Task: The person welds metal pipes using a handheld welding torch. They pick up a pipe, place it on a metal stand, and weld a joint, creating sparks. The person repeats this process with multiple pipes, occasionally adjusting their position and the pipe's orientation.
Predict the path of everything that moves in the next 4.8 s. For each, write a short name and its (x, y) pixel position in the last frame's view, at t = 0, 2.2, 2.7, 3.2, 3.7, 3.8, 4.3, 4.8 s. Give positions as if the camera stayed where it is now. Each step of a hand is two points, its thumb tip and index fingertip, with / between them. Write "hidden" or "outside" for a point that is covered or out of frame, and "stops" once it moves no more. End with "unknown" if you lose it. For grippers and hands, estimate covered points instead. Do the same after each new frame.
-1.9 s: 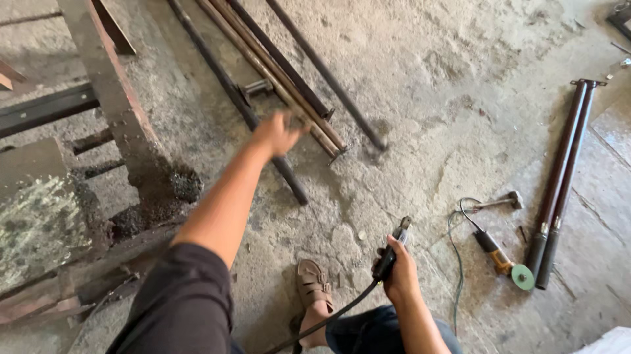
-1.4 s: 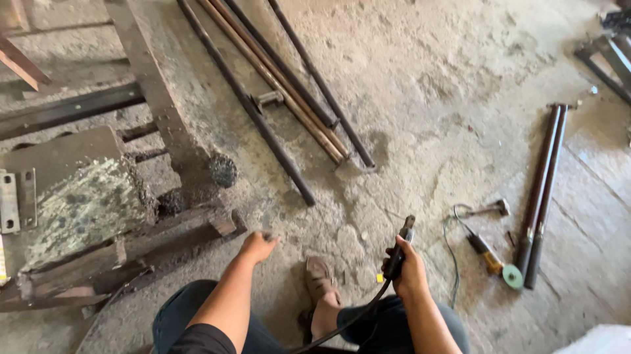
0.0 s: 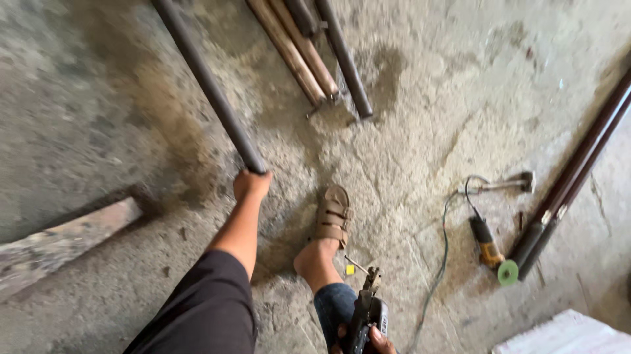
black welding electrode holder: (366, 313) (281, 336) (296, 328) (298, 337) (295, 343) (288, 343) (285, 347) outside
dark gray steel pipe: (205, 79) outside hidden hidden outside outside outside outside
left hand: (271, 172)/(255, 174) (185, 343)/(151, 320) outside/(109, 333) outside/(99, 328) outside/(109, 352) outside outside/(115, 337) outside/(102, 326)
right hand: (378, 316)/(350, 316) (285, 324)/(285, 307) (293, 326)/(291, 304) (288, 330)/(290, 311) (283, 337)/(287, 318) (276, 340)/(282, 319) (269, 346)/(279, 322) outside/(278, 331)

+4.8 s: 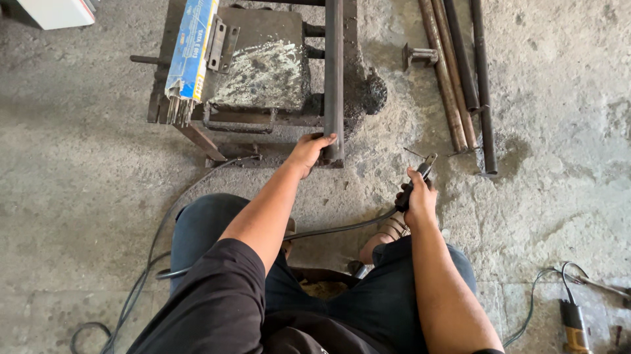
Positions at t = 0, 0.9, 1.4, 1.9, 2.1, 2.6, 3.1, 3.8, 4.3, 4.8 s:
left hand: (334, 135)/(335, 141) (329, 129)/(331, 137) (344, 143)/(341, 147) (339, 144)/(338, 148) (339, 142)/(337, 144) (342, 145)/(338, 147) (344, 146)/(339, 146) (331, 130)/(323, 143) (262, 81)/(249, 91) (233, 76)/(233, 76)

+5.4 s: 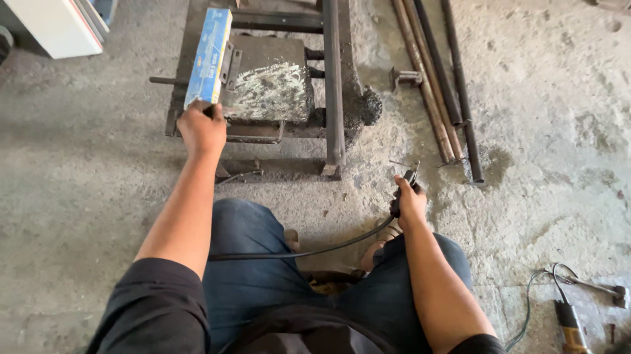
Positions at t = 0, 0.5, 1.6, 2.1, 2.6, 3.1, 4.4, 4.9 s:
black welding electrode holder: (404, 192) (408, 223) (400, 216) (405, 206) (391, 197) (375, 199) (368, 199) (367, 199)
small flat slotted metal plate: (209, 111) (263, 132) (326, 168) (332, 167) (342, 167) (339, 168) stops
left hand: (217, 103)/(210, 104) (250, 135)/(249, 134) (314, 177)/(316, 175) (319, 174)/(320, 169) (322, 173)/(322, 170) (324, 174)/(322, 171) (323, 177)/(319, 176) (324, 176)/(322, 171)
right hand: (398, 178)/(400, 184) (407, 215)/(407, 214) (404, 201)/(397, 207) (407, 198)/(403, 201) (368, 217)/(401, 184) (355, 225)/(386, 190) (348, 224)/(376, 189) (347, 225)/(375, 189)

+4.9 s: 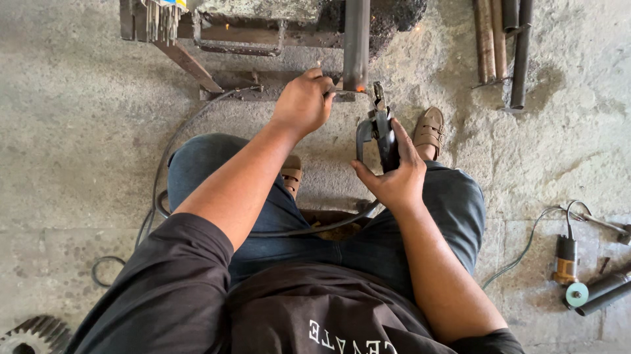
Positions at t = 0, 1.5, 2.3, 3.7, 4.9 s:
black welding electrode holder: (384, 133) (386, 132) (421, 128) (431, 121) (439, 115)
left hand: (330, 94)/(329, 87) (333, 90)/(333, 88) (333, 103)/(332, 79) (297, 24)/(291, 2) (312, 34)/(311, 19)
right hand: (355, 163)/(396, 120) (358, 158)/(400, 116) (394, 147)/(434, 114) (407, 138)/(441, 113) (426, 126)/(450, 98)

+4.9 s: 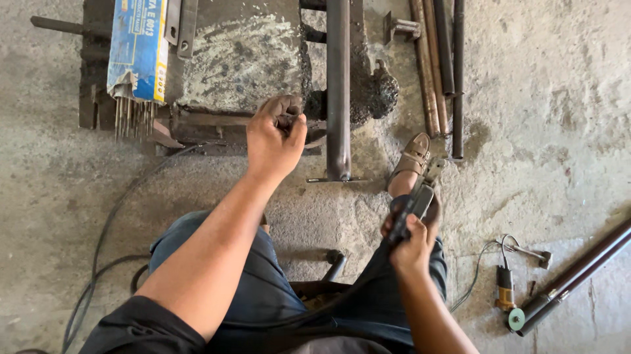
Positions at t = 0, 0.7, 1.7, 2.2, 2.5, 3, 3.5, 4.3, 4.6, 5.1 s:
black welding electrode holder: (416, 202) (392, 196) (358, 195) (356, 195) (355, 196) (357, 198) (389, 196) (384, 198) stops
left hand: (299, 118)/(298, 102) (301, 118)/(299, 115) (282, 107)/(271, 92) (282, 108)/(274, 94) (283, 109)/(275, 96) (284, 109)/(273, 95) (282, 109)/(273, 96) (288, 110)/(281, 95) stops
right hand: (408, 214)/(422, 183) (393, 207)/(409, 180) (346, 230)/(357, 177) (348, 231)/(360, 178) (348, 232)/(357, 179) (348, 234)/(358, 182) (373, 225)/(397, 177) (368, 231)/(390, 184) stops

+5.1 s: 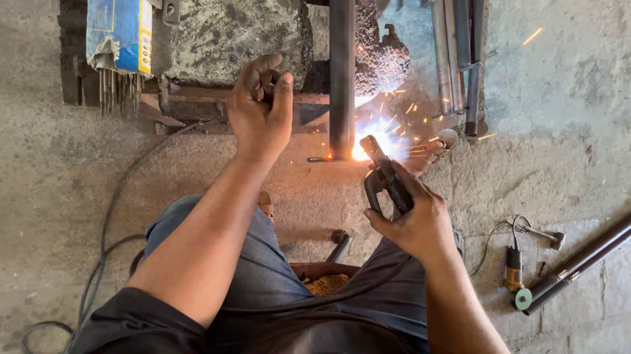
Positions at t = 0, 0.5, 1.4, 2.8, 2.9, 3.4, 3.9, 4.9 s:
black welding electrode holder: (387, 178) (396, 180) (363, 194) (366, 193) (388, 197) (408, 203) (391, 204) (372, 204)
dark gray steel pipe: (342, 69) (342, 69) (342, 69) (342, 69) (342, 69) outside outside (605, 16)
small flat slotted metal plate: (337, 159) (337, 159) (337, 159) (337, 159) (337, 159) (315, 144) (302, 142) (575, 142)
left hand: (287, 76)/(279, 62) (290, 73)/(277, 51) (296, 84)/(273, 50) (296, 78)/(277, 39) (301, 72)/(285, 30) (349, 6)/outside outside (606, 32)/outside
right hand: (369, 214)/(394, 161) (374, 210)/(413, 161) (339, 219)/(376, 179) (343, 214)/(380, 177) (361, 213)/(392, 180) (416, 198)/(402, 198) (399, 196)/(385, 198) (380, 194)/(370, 196)

